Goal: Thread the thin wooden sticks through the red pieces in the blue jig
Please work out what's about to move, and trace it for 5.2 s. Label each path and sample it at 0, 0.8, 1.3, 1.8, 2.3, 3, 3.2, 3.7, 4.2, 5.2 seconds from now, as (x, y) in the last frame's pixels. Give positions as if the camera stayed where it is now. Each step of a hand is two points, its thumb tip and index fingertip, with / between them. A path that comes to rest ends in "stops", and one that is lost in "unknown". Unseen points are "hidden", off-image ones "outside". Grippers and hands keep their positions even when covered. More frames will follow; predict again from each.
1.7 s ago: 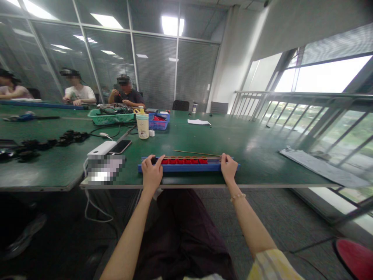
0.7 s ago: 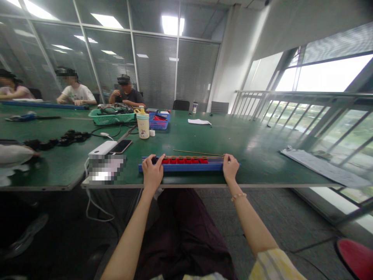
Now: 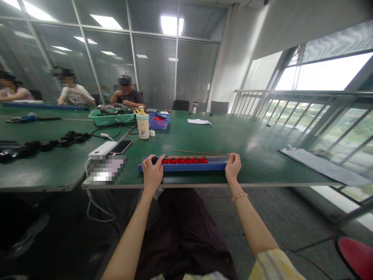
right hand: (232, 155)/(229, 155) (228, 154)/(226, 155) (230, 155)/(227, 156) (232, 155)/(230, 156) (235, 156)/(232, 157) (234, 155)/(232, 157) (233, 154)/(231, 157) (231, 154)/(229, 158) (227, 153)/(226, 156) (225, 155)/(220, 156)

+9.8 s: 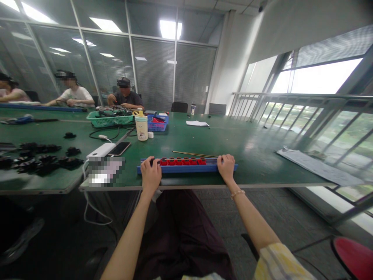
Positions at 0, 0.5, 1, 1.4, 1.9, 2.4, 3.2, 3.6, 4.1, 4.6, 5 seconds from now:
right hand: (220, 157)/(220, 161) (225, 157)/(224, 159) (228, 157)/(226, 159) (230, 157)/(228, 159) (232, 155)/(231, 159) (227, 154)/(228, 158) (223, 154)/(224, 158) (218, 155)/(217, 156) (219, 157)/(214, 158) stops

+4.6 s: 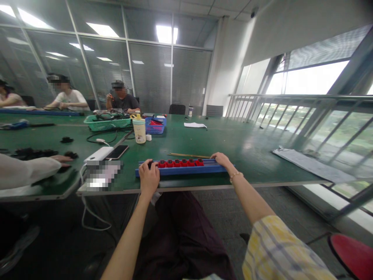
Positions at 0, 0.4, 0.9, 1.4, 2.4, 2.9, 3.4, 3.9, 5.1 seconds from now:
bunch of thin wooden sticks: (192, 156) (192, 156) (193, 156) (192, 156) (191, 156) (191, 156) (191, 156) (191, 154) (195, 143)
right hand: (216, 158)/(210, 159) (216, 158)/(210, 159) (216, 158)/(210, 159) (212, 159)/(211, 157) (214, 159)/(210, 159) (213, 160)/(211, 160) (213, 160)/(211, 161) (212, 156)/(209, 156) (222, 154)/(219, 154)

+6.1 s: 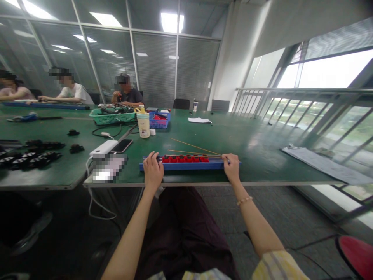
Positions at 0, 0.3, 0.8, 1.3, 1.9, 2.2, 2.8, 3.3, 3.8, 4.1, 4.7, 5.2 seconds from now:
left hand: (161, 163)/(158, 153) (161, 162)/(150, 151) (161, 162)/(160, 152) (161, 164)/(166, 155) stops

